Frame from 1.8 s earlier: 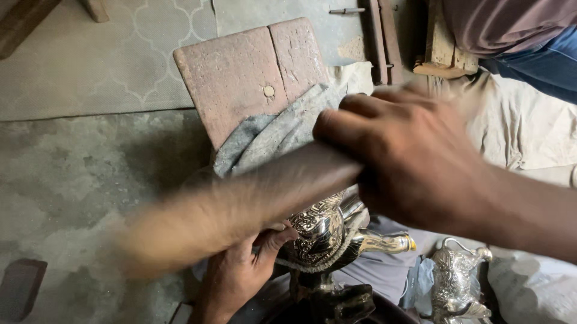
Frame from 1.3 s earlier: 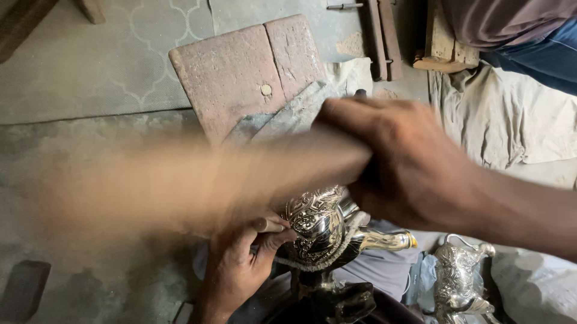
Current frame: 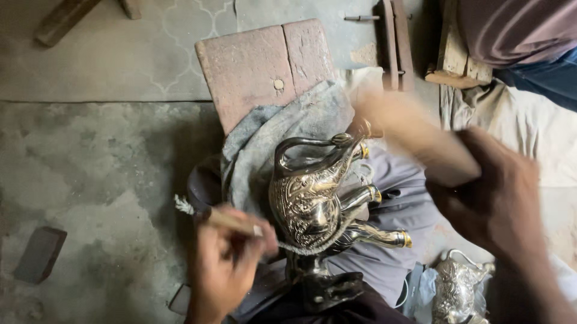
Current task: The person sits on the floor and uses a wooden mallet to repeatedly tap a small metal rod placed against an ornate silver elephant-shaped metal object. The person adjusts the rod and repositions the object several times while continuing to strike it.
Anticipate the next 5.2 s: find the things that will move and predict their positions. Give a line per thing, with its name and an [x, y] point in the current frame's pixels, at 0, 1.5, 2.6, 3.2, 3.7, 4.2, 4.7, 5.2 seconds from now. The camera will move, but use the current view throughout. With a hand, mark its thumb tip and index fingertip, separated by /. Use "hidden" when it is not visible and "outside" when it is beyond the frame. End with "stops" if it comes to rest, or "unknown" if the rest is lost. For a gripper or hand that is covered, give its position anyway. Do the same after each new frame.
long wooden mallet: [442, 155] [445, 210] [359, 145] [337, 150] [304, 157] [306, 160] [336, 176] [354, 166]
small metal engraving rod: [234, 223] [241, 273] [278, 196] [276, 199] [277, 201] [276, 204] [281, 206] [286, 207]
left hand: [272, 239]/[260, 227] [277, 285]/[259, 263] [294, 208]/[283, 202] [295, 213]/[285, 206] [292, 218]/[284, 208] [290, 217]/[283, 210] [280, 219]/[272, 198] [292, 219]/[291, 207]
right hand: [435, 176]/[447, 152] [420, 221]/[421, 221] [376, 138]/[351, 112] [366, 150]/[340, 121] [346, 154]/[325, 133] [345, 162]/[323, 134] [370, 176]/[350, 128] [376, 169]/[360, 140]

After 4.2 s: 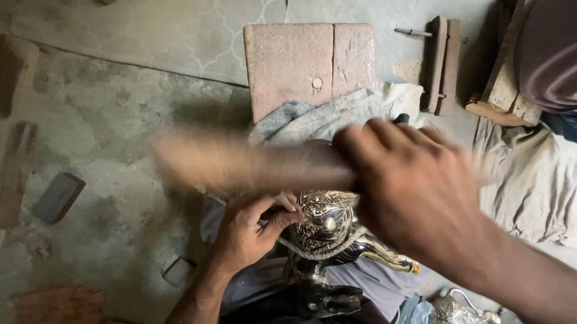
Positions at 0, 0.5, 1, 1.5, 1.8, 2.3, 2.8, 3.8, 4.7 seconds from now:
long wooden mallet: [329, 167] [358, 190] [377, 183] [406, 211] [510, 226] [503, 262] [310, 189] [318, 192] [321, 199]
small metal engraving rod: [288, 203] [293, 206] [298, 209] [262, 208] [240, 207] [276, 211] [276, 213] [288, 225] [287, 226]
left hand: [299, 219]/[294, 211] [289, 219]/[286, 197] [301, 222]/[302, 209] [296, 224]/[293, 208] [264, 220]/[256, 204] [292, 224]/[285, 211] [295, 227]/[287, 219] [299, 233]/[294, 224] [298, 232]/[292, 223]
right hand: [369, 177]/[353, 144] [393, 198]/[384, 144] [399, 191]/[389, 158] [427, 209]/[430, 190] [459, 253]/[481, 237] [457, 283]/[477, 268] [365, 210]/[335, 168] [366, 188]/[350, 170] [341, 189]/[328, 162]

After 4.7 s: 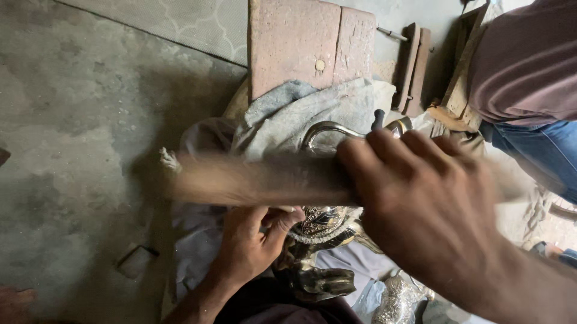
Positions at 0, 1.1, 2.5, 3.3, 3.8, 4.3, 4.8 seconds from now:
long wooden mallet: [338, 180] [357, 197] [324, 199] [354, 235] [386, 231] [445, 221] [403, 241]
small metal engraving rod: [287, 209] hidden hidden hidden hidden [261, 216] [290, 185]
ornate silver animal figurine: [325, 212] [325, 212] [325, 212] [325, 212] [325, 212] [325, 212] [345, 232]
left hand: [299, 215]/[291, 205] [293, 222]/[288, 209] [293, 228]/[292, 218] [284, 231]/[283, 217] [279, 210]/[277, 201] [268, 232]/[261, 216] [296, 203]/[294, 193]
right hand: [359, 171]/[350, 143] [360, 190]/[353, 164] [368, 198]/[357, 178] [365, 223]/[376, 197] [437, 228]/[437, 190] [410, 240]/[417, 238] [377, 255]/[382, 251]

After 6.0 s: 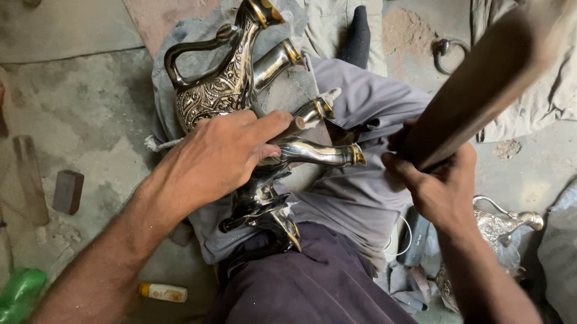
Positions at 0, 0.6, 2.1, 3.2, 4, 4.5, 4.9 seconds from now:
long wooden mallet: [451, 121] [356, 160] [406, 138] [413, 124] [292, 234] [265, 252] [353, 153]
small metal engraving rod: [287, 131] hidden [295, 121] [259, 150] [218, 189] [216, 193] [225, 179]
left hand: [277, 152]/[284, 121] [244, 183]/[232, 156] [283, 146]/[284, 122] [265, 164]/[258, 133] [242, 185]/[240, 176] [245, 172]/[210, 182] [246, 172]/[232, 155]
right hand: [392, 160]/[407, 133] [382, 130]/[367, 104] [398, 165]/[404, 139] [428, 139]/[425, 97] [276, 189]/[242, 169] [289, 226]/[243, 180] [383, 142]/[339, 110]

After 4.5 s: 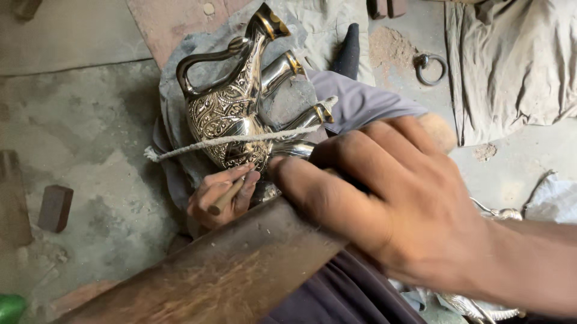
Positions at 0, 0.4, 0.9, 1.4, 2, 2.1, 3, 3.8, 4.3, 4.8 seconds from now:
long wooden mallet: [302, 229] [367, 146] [384, 157] [401, 163] [411, 149] [400, 135] [393, 152] [450, 164] [384, 142] [334, 190]
small metal engraving rod: [229, 193] [239, 180] [251, 162] [265, 143] [262, 141] [244, 151] hidden [298, 158] [261, 163] hidden
left hand: [256, 174]/[224, 183] [254, 174]/[242, 158] [285, 151]/[302, 134] [272, 159]/[264, 126] [271, 155]/[260, 129] [265, 162]/[246, 139] [260, 176]/[261, 151] [274, 159]/[299, 144] [254, 172]/[254, 157] [256, 176]/[244, 167]
right hand: [320, 207]/[282, 166] [391, 137]/[355, 108] [397, 170]/[390, 140] [387, 174]/[400, 141] [413, 151]/[399, 127] [414, 143]/[402, 110] [406, 148]/[389, 122] [399, 185]/[417, 158] [386, 146]/[385, 123] [320, 190]/[290, 150]

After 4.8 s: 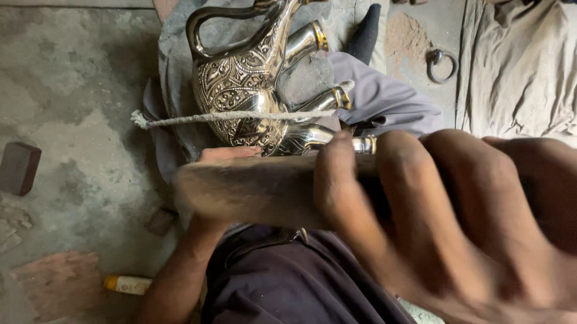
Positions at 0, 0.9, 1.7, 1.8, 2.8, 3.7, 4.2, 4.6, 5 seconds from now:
long wooden mallet: [388, 189] [414, 130] [439, 174] [396, 176] [417, 161] [322, 209] [323, 185] [386, 139] [417, 140]
small metal engraving rod: hidden hidden [308, 138] [311, 145] [305, 151] [223, 168] [231, 165] [267, 155] [306, 144]
left hand: [265, 158]/[258, 148] [271, 156]/[279, 137] [286, 147]/[308, 124] [285, 144]/[310, 134] [270, 144]/[298, 135] [264, 159]/[233, 149] [258, 171]/[253, 159] [262, 161]/[273, 149] [276, 142]/[304, 129]
right hand: [367, 187]/[338, 136] [428, 141]/[422, 103] [402, 187]/[429, 160] [391, 183]/[410, 163] [410, 166]/[418, 142] [314, 190]/[295, 132] [359, 166]/[351, 131] [412, 157]/[403, 113] [416, 157]/[426, 132]

